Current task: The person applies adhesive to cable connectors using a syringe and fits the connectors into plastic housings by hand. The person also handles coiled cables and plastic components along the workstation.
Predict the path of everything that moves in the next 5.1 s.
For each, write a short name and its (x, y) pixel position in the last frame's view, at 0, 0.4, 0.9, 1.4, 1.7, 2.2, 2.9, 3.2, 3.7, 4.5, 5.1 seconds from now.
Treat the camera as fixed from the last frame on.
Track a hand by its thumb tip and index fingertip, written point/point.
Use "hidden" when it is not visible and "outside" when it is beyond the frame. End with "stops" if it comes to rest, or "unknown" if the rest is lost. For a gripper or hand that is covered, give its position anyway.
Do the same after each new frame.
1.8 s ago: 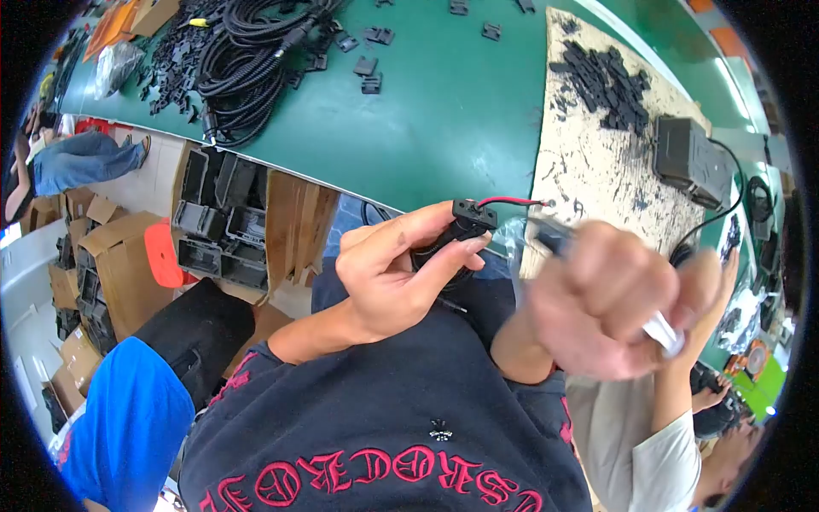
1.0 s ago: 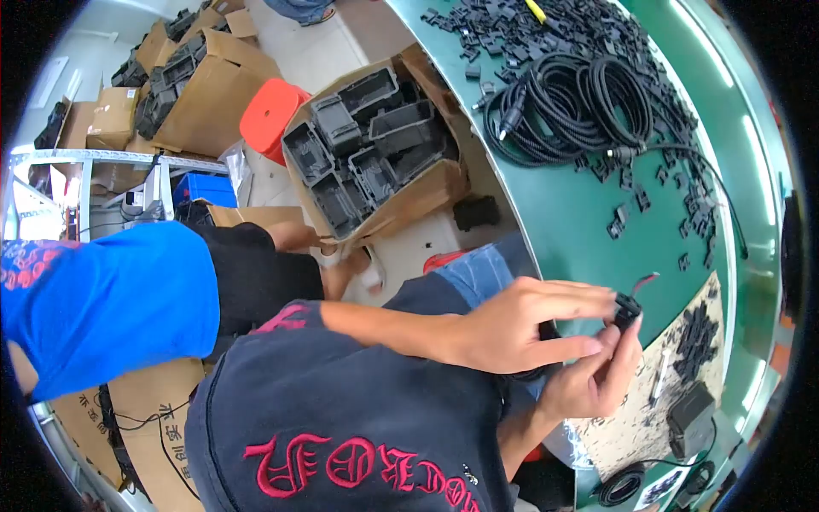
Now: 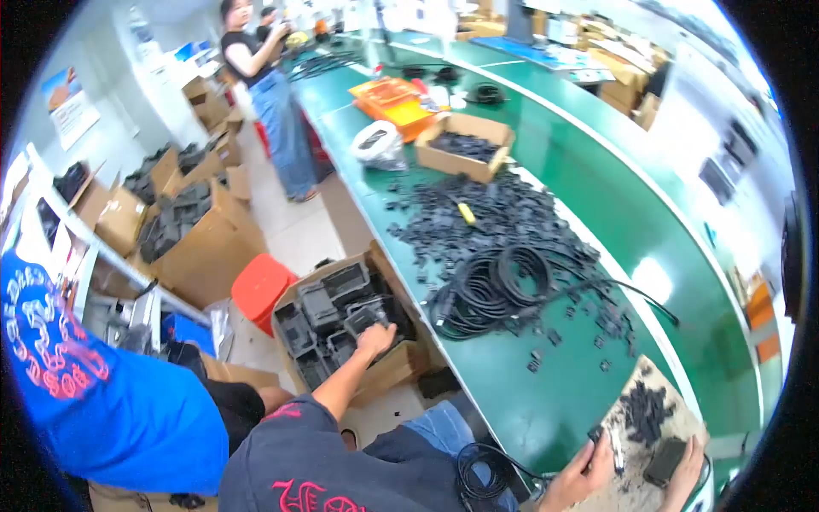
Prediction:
coiled black cable with connector: (484, 471) (526, 462) (493, 491) (515, 494) (511, 489) (514, 488) (506, 481) (501, 465) (474, 472) outside outside
gray plastic housing: (367, 320) (368, 335) (458, 346) (542, 427) (539, 428) (534, 427) (546, 414) (542, 401) (544, 398) (699, 477) (679, 464)
left hand: (395, 326)/(381, 335) (345, 309)/(362, 318) (384, 308)/(411, 313) (532, 374)/(533, 394) (536, 382)/(529, 399) (531, 387)/(527, 398) (509, 412)/(519, 403) (508, 401)/(515, 391) (511, 419)/(526, 389) (711, 433)/(707, 441) (535, 264)/(538, 267)
right hand: (592, 447)/(605, 433) (573, 415)/(585, 399) (596, 459)/(605, 443) (582, 456)/(592, 443) (576, 452)/(586, 444) (580, 447)/(588, 436) (547, 429)/(563, 417) (532, 418)/(543, 417) (451, 475)/(472, 474) outside (553, 347)/(568, 330)

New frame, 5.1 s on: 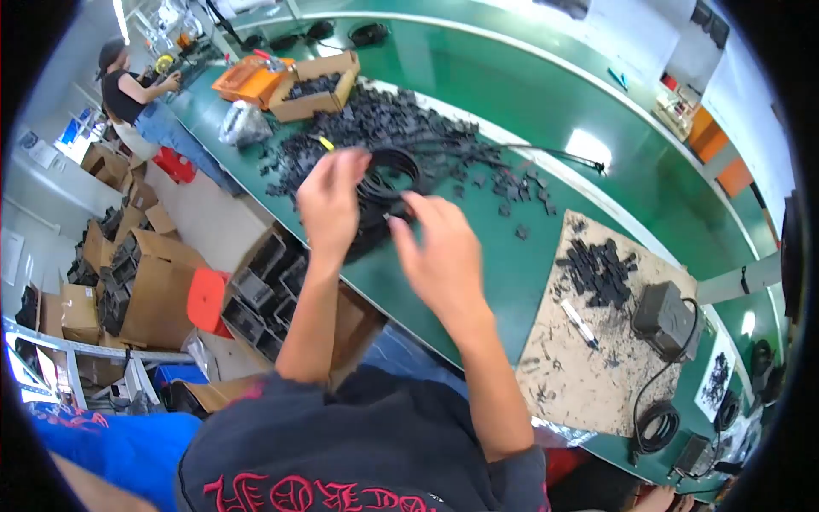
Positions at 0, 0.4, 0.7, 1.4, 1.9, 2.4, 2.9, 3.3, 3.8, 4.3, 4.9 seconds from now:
coiled black cable with connector: (388, 177) (408, 142) (470, 196) (432, 408) (453, 406) (445, 392) (444, 390) (442, 390) (441, 390) (440, 390) (446, 397)
small black gasket: hidden hidden hidden hidden hidden (527, 293) (484, 305) (451, 318) (438, 324) (463, 309) (480, 358)
left hand: (346, 153)/(362, 155) (300, 191)/(336, 206) (464, 93)/(517, 133) (582, 116)/(588, 149) (447, 270)/(454, 289) (431, 304)/(441, 309) (425, 296)/(435, 300) (430, 312)/(436, 318) (422, 313)/(446, 320) (428, 319)/(449, 306) (468, 366)/(475, 342)
right hand: (399, 223)/(412, 200) (387, 152)/(408, 150) (439, 266)/(462, 236) (424, 458)/(450, 453) (541, 371)/(546, 369) (529, 309)/(535, 301) (490, 314)/(494, 302) (448, 330)/(456, 305) (445, 333)/(446, 317) (470, 315)/(469, 304) (486, 373)/(486, 350)

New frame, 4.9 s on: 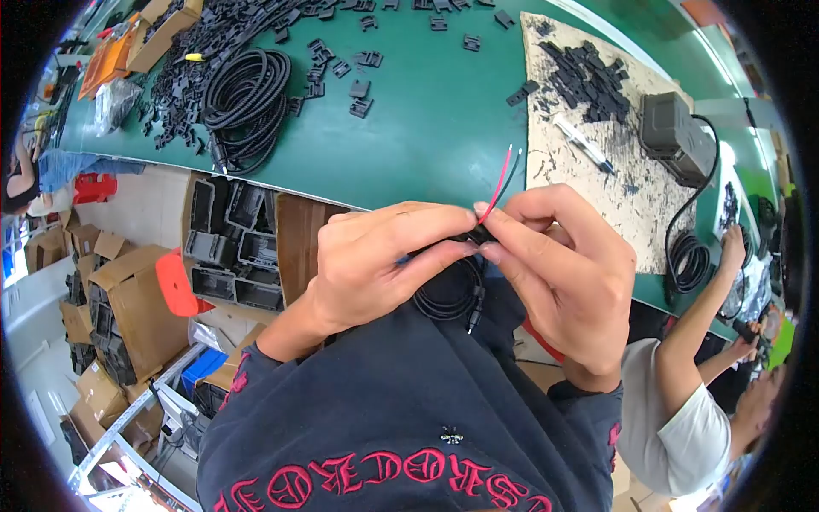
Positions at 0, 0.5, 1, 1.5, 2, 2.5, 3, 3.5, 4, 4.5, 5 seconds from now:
adhesive syringe: (584, 143) (584, 143) (584, 143) (600, 176) (581, 233) (581, 231) (580, 230) (587, 270) (576, 164) (555, 136) (555, 136)
coiled black cable with connector: (448, 287) (453, 292) (475, 281) (457, 275) (468, 282) (473, 282) (476, 282) (474, 287) (429, 296) (375, 320) (369, 327)
small black gasket: (481, 233) (469, 240) (486, 231) (450, 207) (492, 229) (492, 241) (495, 241) (498, 246) (465, 196) (427, 163) (393, 174)
left hand: (466, 248)/(465, 210) (457, 242)/(454, 218) (482, 255)/(478, 201) (446, 225)/(456, 185) (489, 244)/(489, 210) (478, 257)/(499, 229) (497, 259)/(496, 219) (496, 269)/(480, 224) (471, 222)/(455, 181) (396, 197)/(394, 171) (347, 204)/(348, 187)
right hand: (497, 251)/(487, 218) (493, 269)/(495, 242) (518, 232)/(523, 221) (662, 169)/(623, 154) (673, 215)/(642, 231) (677, 212)/(645, 232) (673, 205)/(645, 228) (687, 272)/(643, 285) (560, 163)/(569, 139) (442, 192)/(452, 156) (422, 183)/(433, 152)

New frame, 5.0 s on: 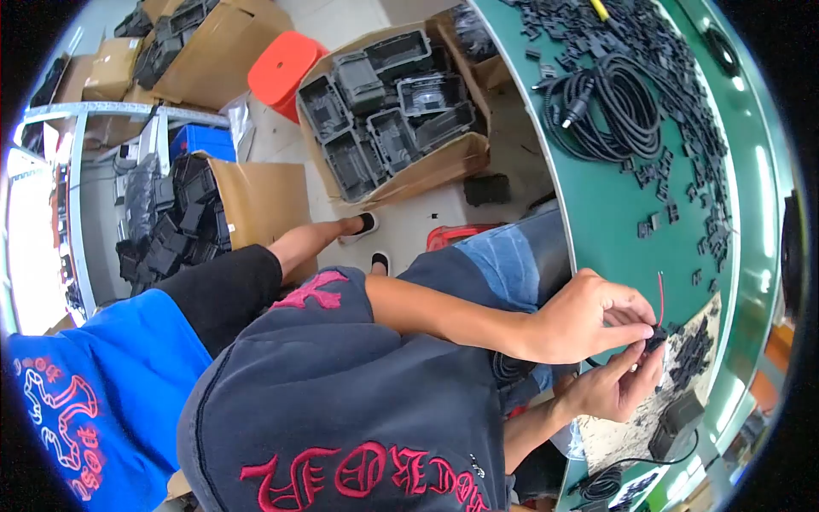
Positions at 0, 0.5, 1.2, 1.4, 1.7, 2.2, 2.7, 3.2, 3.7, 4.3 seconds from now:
coiled black cable with connector: (509, 365) (518, 346) (528, 351) (548, 351) (547, 368) (545, 340) (530, 373) (557, 360) (561, 373) hidden
small black gasket: (655, 338) (677, 359) (673, 367) (651, 360) (566, 340) (540, 337) (545, 317) hidden hidden hidden
gray plastic housing: (352, 166) (352, 166) (407, 120) (467, 155) (496, 308) (486, 337) (517, 324) (536, 320) (540, 313) (541, 308)
left hand: (642, 331)/(647, 320) (391, 172)/(365, 176) (403, 131)/(393, 118) (459, 109)/(452, 131) (518, 257)/(488, 270) (520, 299)/(495, 314) (546, 282)/(529, 294) (518, 287)/(504, 304) (525, 283)/(512, 293) (525, 289)/(519, 290)
right hand: (641, 344)/(662, 342) (665, 367)/(676, 363) (661, 376)/(676, 371) (639, 367)/(663, 358) (566, 349)/(592, 334) (549, 352)/(562, 331) (546, 341)/(559, 318) (520, 337)/(534, 326) (537, 327)/(552, 317) (535, 326)/(544, 324)

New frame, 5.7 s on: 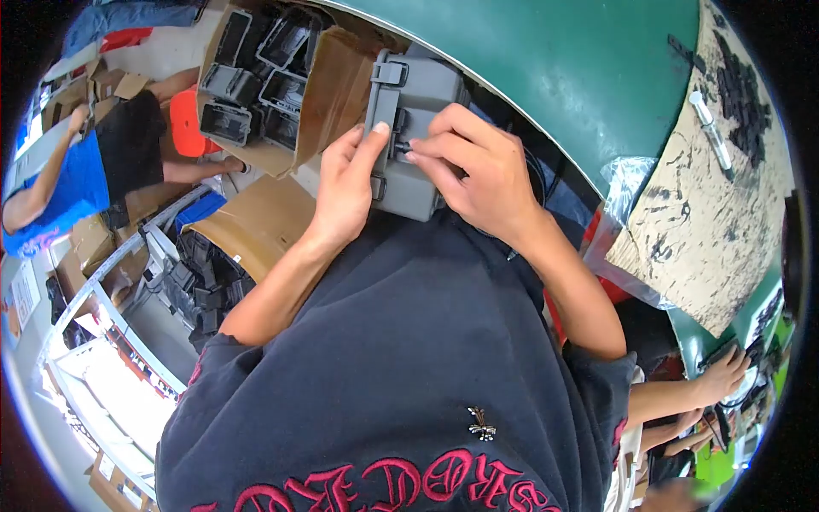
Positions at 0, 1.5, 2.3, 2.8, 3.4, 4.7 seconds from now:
coiled black cable with connector: (527, 186) (521, 181) (477, 172) (636, 333) (712, 315) (712, 315)
gray plastic housing: (412, 134) (401, 136) (196, 137) hidden (775, 202) (775, 202)
left hand: (382, 127)/(401, 134) (355, 145)/(378, 137) (146, 201)/(158, 190) unknown
right hand: (421, 161)/(426, 149) (408, 163)/(422, 157) (440, 220)/(497, 161) (629, 432)/(692, 426) unknown

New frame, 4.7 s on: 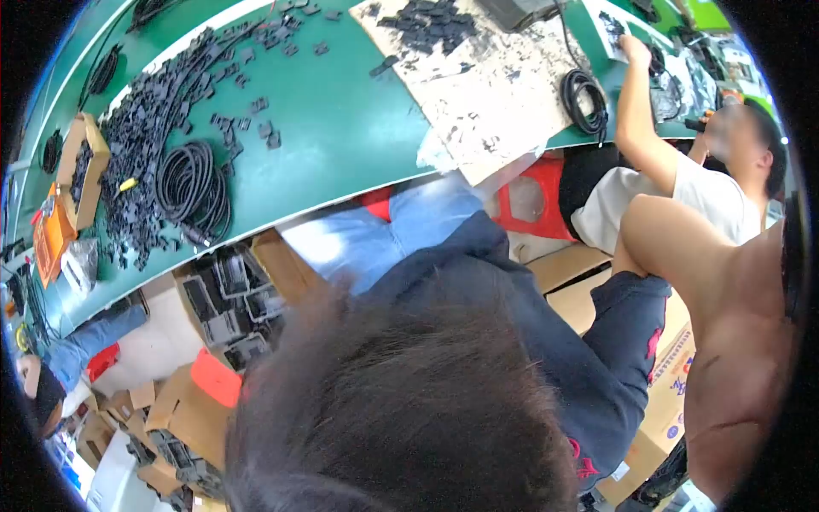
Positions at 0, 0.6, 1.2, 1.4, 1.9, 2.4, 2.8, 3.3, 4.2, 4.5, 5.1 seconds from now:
coiled black cable: outside outside outside outside outside outside outside outside hidden hidden (101, 21)
coiled black cable: (104, 69) (104, 69) (104, 69) (104, 69) (104, 69) (104, 69) (104, 69) (123, 39) (163, 13) (155, 49) (154, 182)
left hand: outside outside (410, 504)/(457, 489) (410, 502)/(456, 485) outside/(466, 508) (490, 506)/(522, 490) (387, 491)/(400, 481) (130, 37)/(123, 44) (168, 8)/(165, 3) unknown

